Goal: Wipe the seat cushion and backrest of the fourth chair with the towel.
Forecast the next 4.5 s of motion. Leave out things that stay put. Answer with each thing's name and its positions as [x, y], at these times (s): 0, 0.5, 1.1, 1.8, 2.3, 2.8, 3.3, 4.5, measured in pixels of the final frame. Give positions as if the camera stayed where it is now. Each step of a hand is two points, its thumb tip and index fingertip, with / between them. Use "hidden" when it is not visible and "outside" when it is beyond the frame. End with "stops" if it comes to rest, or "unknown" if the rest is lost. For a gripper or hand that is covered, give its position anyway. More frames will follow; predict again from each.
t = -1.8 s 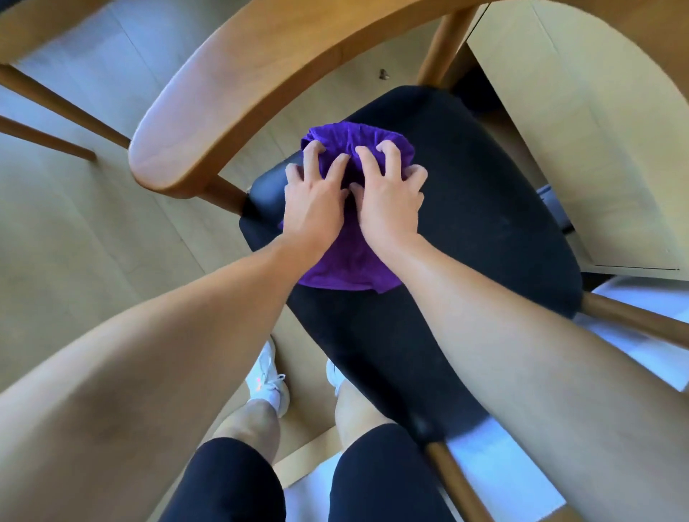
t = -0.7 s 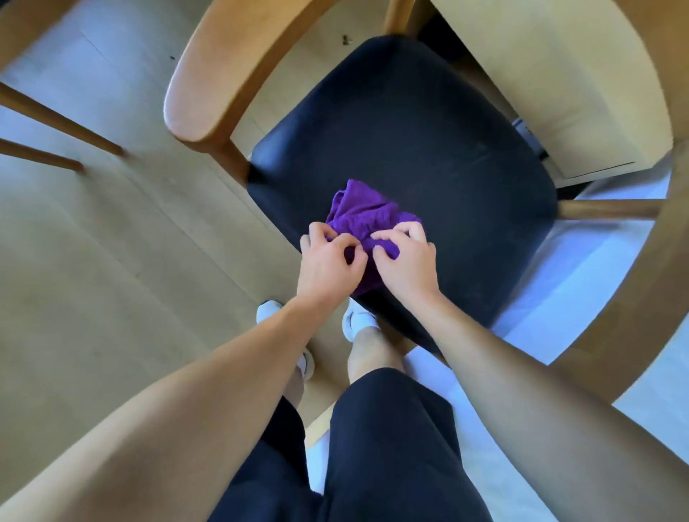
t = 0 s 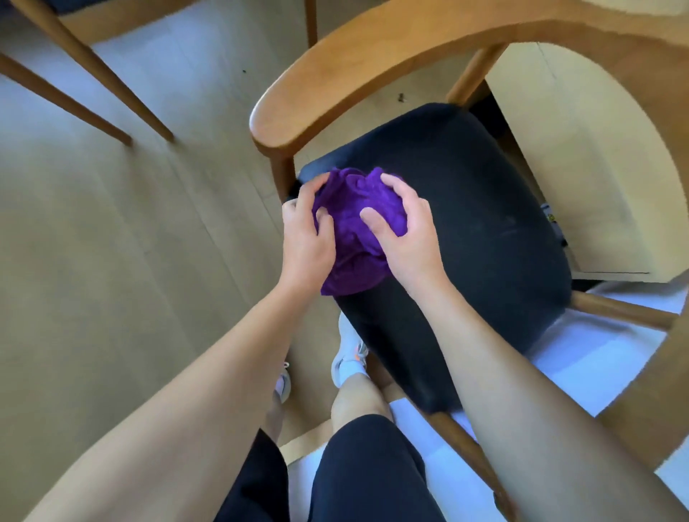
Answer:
purple towel: [358, 228] [312, 233] [317, 250] [354, 315] [376, 276] [386, 271] [459, 237] [433, 369]
left hand: [318, 213]/[327, 177] [297, 221]/[291, 206] [301, 240]/[298, 230] [352, 320]/[346, 312] [359, 265]/[348, 250] [382, 244]/[365, 244] [469, 204]/[468, 166] [446, 377]/[446, 392]
right hand: [365, 211]/[385, 177] [304, 223]/[300, 185] [310, 238]/[305, 216] [363, 320]/[356, 300] [386, 284]/[405, 258] [405, 261]/[417, 273] [479, 249]/[507, 238] [427, 380]/[432, 394]

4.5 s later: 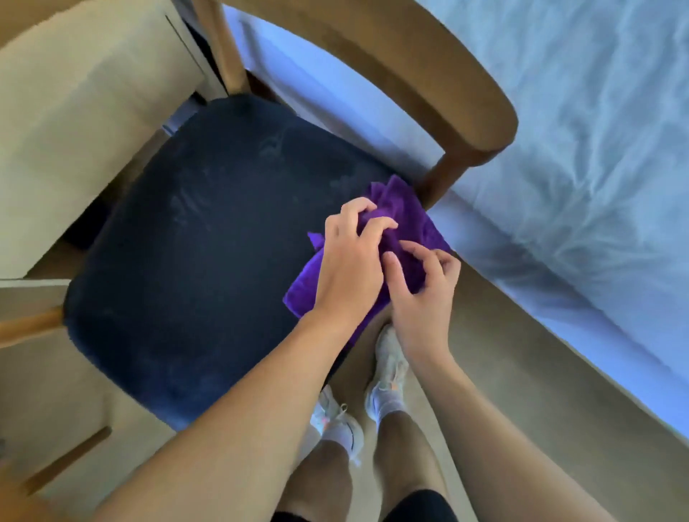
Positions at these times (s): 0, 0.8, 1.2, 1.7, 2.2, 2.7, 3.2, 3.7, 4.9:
purple towel: [371, 253] [357, 293] [336, 295] [335, 221] [232, 189] [218, 195] [183, 269] [191, 279] [225, 288]
left hand: [375, 236]/[390, 228] [363, 293]/[365, 276] [335, 262]/[341, 247] [325, 188]/[320, 165] [182, 159]/[186, 152] [191, 178]/[184, 152] [147, 278]/[140, 264] [145, 258]/[137, 279] [226, 317]/[219, 311]
right hand: [386, 259]/[399, 244] [379, 304]/[393, 285] [361, 276]/[378, 246] unknown

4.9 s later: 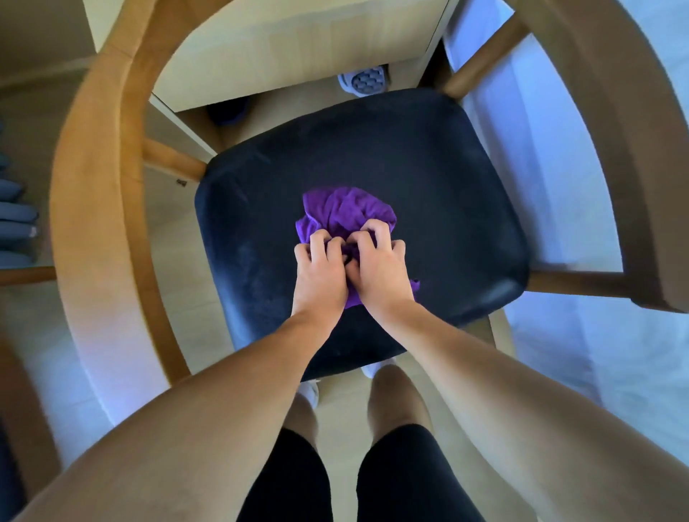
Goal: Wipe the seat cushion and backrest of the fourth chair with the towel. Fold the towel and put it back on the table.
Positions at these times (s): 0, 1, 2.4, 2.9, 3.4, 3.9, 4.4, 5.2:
purple towel: [350, 239] [376, 227] [359, 199] hidden hidden hidden hidden hidden
left hand: [332, 260]/[331, 252] [309, 220]/[295, 186] [325, 143]/[372, 201] unknown
right hand: [353, 264]/[357, 246] [330, 199]/[346, 158] [354, 184]/[361, 140] unknown

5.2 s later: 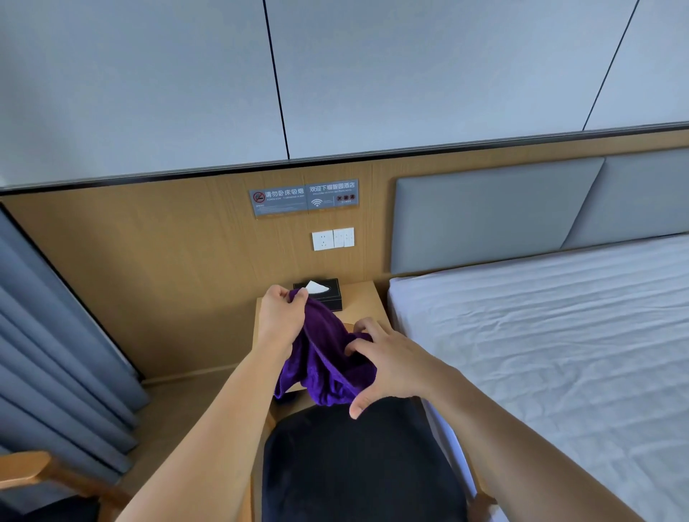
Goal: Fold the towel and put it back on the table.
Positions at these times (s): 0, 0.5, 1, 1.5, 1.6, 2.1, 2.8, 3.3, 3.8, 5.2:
purple towel: [323, 355] [337, 369] [391, 387] [361, 349] [376, 347] [414, 334] [381, 334] [380, 338] [374, 346] [334, 343]
left hand: [302, 286]/[296, 298] [327, 316]/[331, 319] [361, 338]/[351, 334] [366, 334]/[354, 315] [355, 337]/[351, 326] [388, 331]/[391, 324] [361, 255]/[365, 254] [360, 279]/[349, 287] [345, 318]/[360, 320] [247, 323]/[256, 310]
right hand: [347, 403]/[347, 354] [359, 300]/[357, 314] [376, 295]/[393, 297] [381, 299]/[376, 288] [387, 293]/[385, 282] [422, 286]/[427, 277] [374, 288]/[384, 265] [361, 300]/[368, 270] [371, 281]/[377, 255] [391, 277]/[389, 274]

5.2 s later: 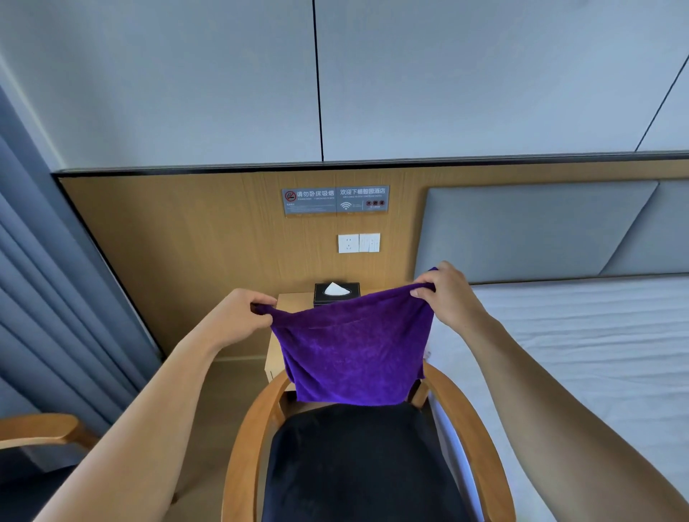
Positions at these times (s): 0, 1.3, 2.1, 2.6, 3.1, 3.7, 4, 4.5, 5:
purple towel: [351, 347] [364, 343] [363, 315] [355, 328] [362, 334] [315, 334] [223, 362] outside hidden
left hand: [268, 318]/[278, 306] [331, 301]/[359, 289] [347, 260]/[337, 263] [327, 232]/[313, 218] [357, 299]/[357, 299] [286, 309]/[257, 274] [176, 352]/[173, 337] outside unknown
right hand: [414, 287]/[413, 284] [372, 284]/[356, 275] [417, 254]/[399, 243] [355, 315]/[350, 313] [368, 304]/[361, 300] [326, 332]/[344, 275] [236, 341]/[254, 328] outside unknown

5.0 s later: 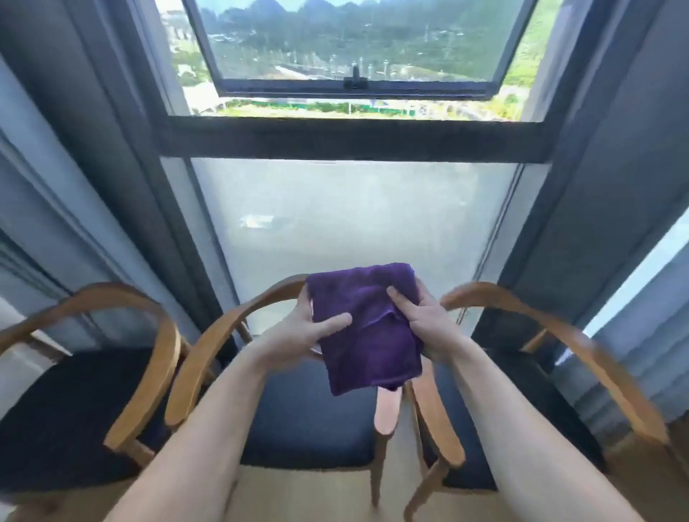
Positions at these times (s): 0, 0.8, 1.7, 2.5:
purple towel: [365, 327] outside hidden hidden
left hand: [351, 318]/[341, 284] outside unknown
right hand: [387, 288]/[383, 277] outside unknown

